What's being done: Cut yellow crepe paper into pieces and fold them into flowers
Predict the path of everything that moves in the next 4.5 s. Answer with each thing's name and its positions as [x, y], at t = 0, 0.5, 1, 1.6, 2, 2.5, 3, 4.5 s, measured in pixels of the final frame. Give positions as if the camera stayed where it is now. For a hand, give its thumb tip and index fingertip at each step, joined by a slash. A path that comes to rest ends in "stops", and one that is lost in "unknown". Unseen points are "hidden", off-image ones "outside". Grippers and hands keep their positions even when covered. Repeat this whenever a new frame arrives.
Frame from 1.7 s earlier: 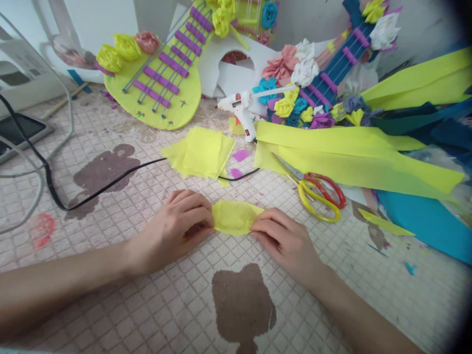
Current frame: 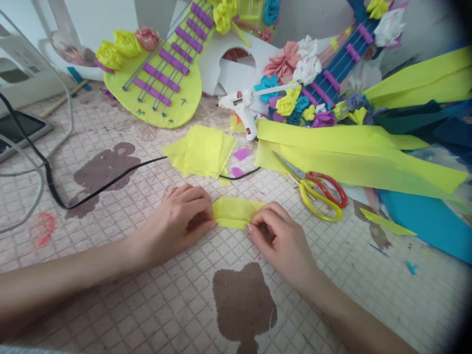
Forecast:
left hand: [211, 220]/[208, 221] [211, 217]/[207, 221] [210, 218]/[206, 222] [216, 220]/[223, 222] [227, 221]/[218, 217] [218, 220]/[219, 217] [221, 221]/[215, 212] [216, 211]/[215, 208]
right hand: [255, 225]/[254, 230] [255, 225]/[255, 230] [253, 224]/[254, 229] [254, 223]/[251, 225] [243, 222]/[251, 222] [258, 224]/[253, 224] [251, 220]/[253, 220] [261, 213]/[261, 213]

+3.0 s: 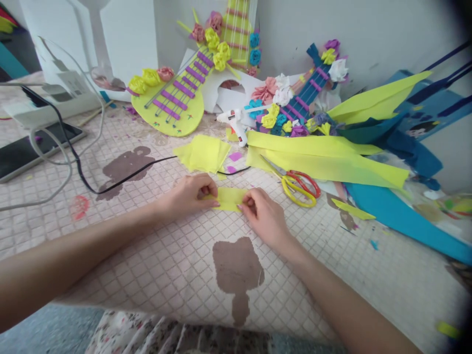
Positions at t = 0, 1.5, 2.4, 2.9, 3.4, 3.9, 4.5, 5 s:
folded yellow crepe paper piece: [229, 199] [229, 199] [231, 202] [234, 212] [231, 191] [229, 204] stops
left hand: [219, 203]/[214, 198] [215, 196]/[214, 195] [238, 219]/[239, 213] [226, 192]/[224, 194] [217, 183]/[212, 183] [211, 205]/[216, 198] [213, 210]/[216, 209] [211, 209]/[217, 211]
right hand: [243, 205]/[244, 204] [251, 200]/[251, 200] [244, 198]/[244, 195] [243, 203]/[241, 197] [244, 208]/[244, 198] [250, 211]/[242, 207] [251, 211]/[245, 214] [252, 211]/[247, 212]

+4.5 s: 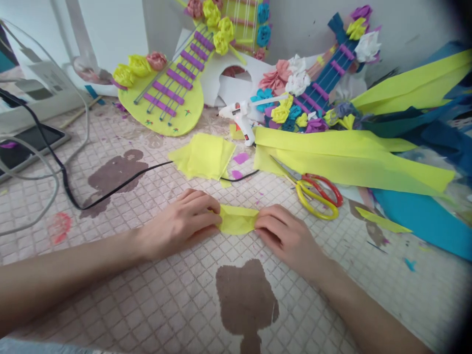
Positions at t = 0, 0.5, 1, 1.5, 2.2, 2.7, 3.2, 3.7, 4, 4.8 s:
left hand: [215, 228]/[220, 225] [213, 227]/[220, 229] [219, 226]/[221, 228] [220, 221]/[218, 224] [221, 220]/[216, 223] [219, 219]/[216, 223] [218, 218]/[216, 222] [218, 217]/[222, 218] [220, 218]/[223, 220] [222, 219]/[222, 218]
right hand: [261, 228]/[255, 231] [263, 228]/[256, 230] [261, 231]/[258, 232] [260, 228]/[258, 231] [259, 226]/[258, 229] [259, 224]/[259, 229] [259, 224]/[259, 229] [260, 224]/[254, 225] [257, 221]/[256, 224] [257, 222]/[257, 217]

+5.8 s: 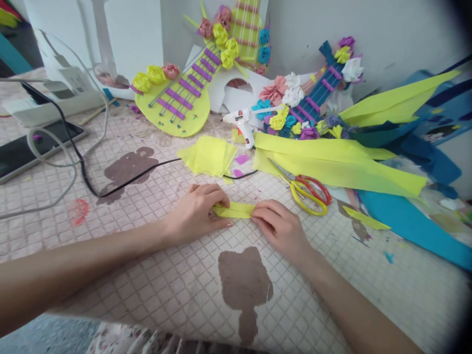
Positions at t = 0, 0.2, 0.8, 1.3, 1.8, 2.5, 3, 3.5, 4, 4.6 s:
folded yellow crepe paper piece: [236, 210] [240, 208] [239, 207] [237, 207] [237, 206] [231, 203] [231, 208] [234, 210] [229, 198] [233, 210]
left hand: [229, 220]/[226, 209] [224, 211]/[223, 211] [223, 201]/[221, 205] [218, 199]/[219, 201] [218, 199]/[220, 202] [233, 205]/[231, 201] [234, 205]/[230, 206] [237, 209]/[233, 210] [227, 195]/[224, 196] [236, 208]/[232, 209]
right hand: [257, 218]/[251, 218] [257, 214]/[252, 215] [256, 207]/[256, 209] [256, 205]/[257, 206] [258, 208]/[257, 207] [253, 212]/[256, 213] [250, 217]/[253, 213] [245, 217]/[242, 221] [265, 200]/[251, 202] [247, 217]/[245, 212]

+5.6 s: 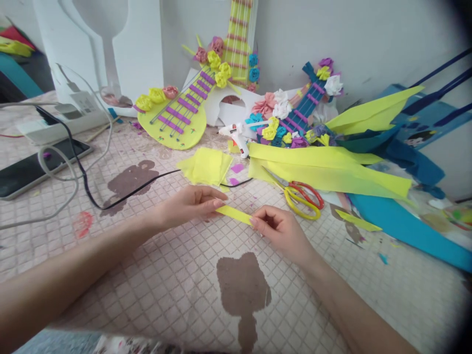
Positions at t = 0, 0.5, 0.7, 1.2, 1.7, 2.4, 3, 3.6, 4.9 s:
folded yellow crepe paper piece: [234, 213] [240, 219] [244, 226] [246, 224] [245, 223] [251, 216] [281, 191] [284, 198] [271, 201]
red and yellow scissors: [294, 194] [294, 194] [294, 194] [294, 194] [294, 194] [294, 194] [294, 194] [319, 185] [280, 211]
left hand: [227, 208]/[231, 205] [235, 214]/[233, 219] [243, 219]/[240, 223] [246, 227]/[243, 221] [243, 225]/[240, 218] [243, 211]/[241, 211] [269, 192]/[268, 189] [262, 199]/[265, 194] [259, 197]/[262, 191]
right hand: [251, 220]/[253, 228] [253, 221]/[251, 224] [249, 224]/[248, 228] [248, 227]/[249, 230] [252, 224]/[249, 220] [267, 214]/[264, 218] [299, 199]/[301, 189] [317, 193]/[329, 184] [280, 213]/[286, 205]

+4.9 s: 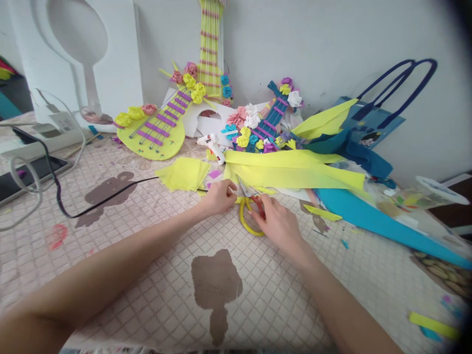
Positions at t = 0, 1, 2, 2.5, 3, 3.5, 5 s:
red and yellow scissors: [251, 209] [242, 218] stops
narrow yellow crepe paper scrap: [322, 213] [322, 213] [320, 206] [229, 208] [229, 206] [225, 206] [243, 203]
left hand: [234, 199]/[237, 193] [189, 185]/[192, 188] [198, 198]/[202, 197] [232, 213]/[233, 218] [230, 215]/[226, 220] [223, 215]/[219, 220] [185, 194]/[188, 198]
right hand: [253, 211]/[258, 204] [207, 243]/[210, 243] [310, 197]/[313, 200] [236, 198]/[239, 198] [230, 202]/[233, 205] [236, 199]/[236, 202] [222, 229]/[213, 229]

